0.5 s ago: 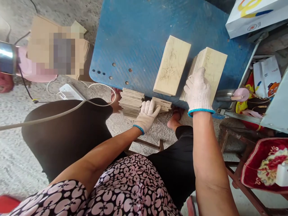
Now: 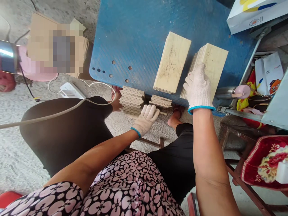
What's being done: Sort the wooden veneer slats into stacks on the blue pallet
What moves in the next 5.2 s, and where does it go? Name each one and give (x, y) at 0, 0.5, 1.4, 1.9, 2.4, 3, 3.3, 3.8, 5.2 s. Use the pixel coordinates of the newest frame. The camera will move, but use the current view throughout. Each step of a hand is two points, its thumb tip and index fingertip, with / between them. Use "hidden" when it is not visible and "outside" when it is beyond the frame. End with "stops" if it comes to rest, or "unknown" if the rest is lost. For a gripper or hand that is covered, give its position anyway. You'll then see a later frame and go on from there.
wooden veneer slat: (157, 110) (155, 116) (138, 80) (121, 60) (148, 63) (157, 58) (155, 53) (154, 58) (125, 50)
left hand: (152, 118)/(159, 111) (151, 121)/(152, 122) (144, 80)/(142, 83) (144, 66)/(147, 69) (142, 55)/(142, 65) (147, 89)/(147, 87) (144, 87)/(144, 86) (143, 88)/(145, 86) (146, 86)/(148, 82)
right hand: (203, 59)/(193, 77) (201, 63)/(190, 73) (159, 86)/(177, 67) (147, 102)/(166, 67) (159, 77)/(185, 61) (167, 64)/(194, 60) (164, 60)/(190, 55) (177, 59)/(193, 59) (165, 114)/(167, 111)

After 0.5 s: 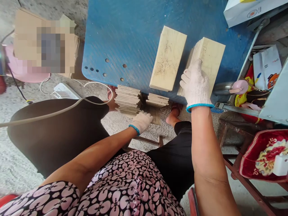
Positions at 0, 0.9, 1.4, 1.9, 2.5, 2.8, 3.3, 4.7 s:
wooden veneer slat: (152, 115) (128, 79) (107, 57) (138, 60) (150, 54) (148, 49) (148, 54) (112, 46)
left hand: (149, 120)/(150, 121) (138, 79)/(136, 81) (137, 64)/(141, 67) (134, 52)/(136, 63) (142, 88)/(142, 85) (139, 86)/(139, 85) (138, 87)/(140, 84) (141, 85)/(143, 81)
right hand: (197, 59)/(186, 69) (155, 85)/(173, 64) (143, 101)/(161, 64) (155, 74)/(181, 58) (162, 61)/(190, 56) (160, 57)/(187, 50) (173, 55)/(190, 55) (162, 113)/(165, 109)

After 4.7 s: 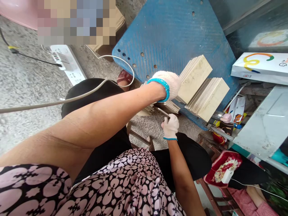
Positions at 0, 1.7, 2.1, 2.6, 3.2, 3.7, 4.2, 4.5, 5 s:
wooden veneer slat: (163, 112) (186, 102) (188, 96) (199, 80) (195, 78) (199, 77) stops
wooden veneer slat: hidden hidden hidden hidden hidden hidden (166, 109) (164, 114) (179, 118)
left hand: (175, 93)/(173, 89) (188, 93)/(182, 98) (189, 86)/(180, 89) (178, 96)/(172, 94) (175, 95)/(170, 94) (173, 94)/(171, 92) (173, 95)/(171, 94) (169, 101)/(170, 100) (177, 115)/(175, 110)
right hand: (167, 118)/(169, 115) (166, 107)/(194, 103) (173, 98)/(195, 92) (188, 78)/(207, 79) (192, 76)/(206, 77) (180, 108)/(179, 106) (169, 113)/(171, 109) (165, 117)/(165, 114) (188, 119)/(190, 122)

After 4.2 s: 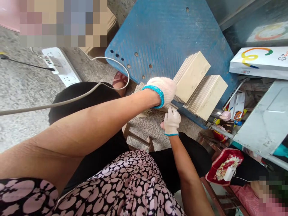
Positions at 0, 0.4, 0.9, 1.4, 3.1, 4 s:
wooden veneer slat: (164, 109) (162, 115) (176, 118) (190, 105) hidden (192, 74)
left hand: (169, 95)/(167, 94) (166, 102)/(167, 100) (174, 115)/(172, 110) (190, 97)/(186, 101) unknown
right hand: (167, 113)/(169, 109) (163, 117)/(164, 114) (186, 119)/(188, 122) (224, 100)/(211, 101) (217, 89)/(209, 90) (220, 91)/(212, 91)

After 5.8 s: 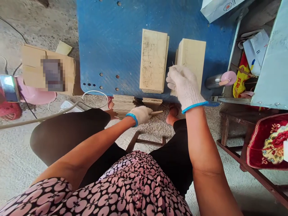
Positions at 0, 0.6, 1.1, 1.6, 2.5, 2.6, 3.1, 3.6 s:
wooden veneer slat: (153, 113) (136, 92) (123, 86) (145, 68) (138, 60) (129, 60) stops
left hand: (150, 116)/(150, 117) (133, 86)/(133, 89) (127, 64)/(133, 77) (110, 57)/(118, 58) (119, 70)/(123, 68) (118, 70)/(123, 68) (122, 74)/(127, 71) (127, 77)/(131, 73)
right hand: (170, 65)/(169, 70) (142, 104)/(156, 71) (137, 105)/(151, 73) (149, 70)/(169, 59) (149, 52)/(167, 43) (149, 54)/(161, 46) (157, 105)/(158, 101) (156, 108)/(158, 102)

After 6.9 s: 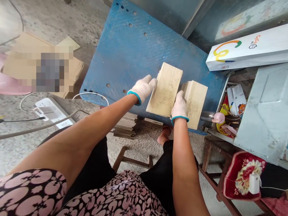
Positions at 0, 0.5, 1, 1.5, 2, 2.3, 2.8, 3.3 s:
wooden veneer slat: hidden hidden hidden hidden (152, 120) (152, 127) (153, 146) (156, 135)
left hand: (156, 80)/(150, 77) (162, 88)/(155, 82) (162, 93)/(155, 82) (147, 109)/(149, 103) (142, 105)/(144, 91) (142, 107)/(146, 93) (155, 132)/(158, 128) (160, 124)/(162, 124)
right hand: (181, 90)/(173, 92) (179, 90)/(172, 91) (185, 97)/(181, 97) (155, 129)/(156, 122) (155, 127)/(155, 123) (153, 133)/(154, 129) (171, 141)/(174, 143) unknown

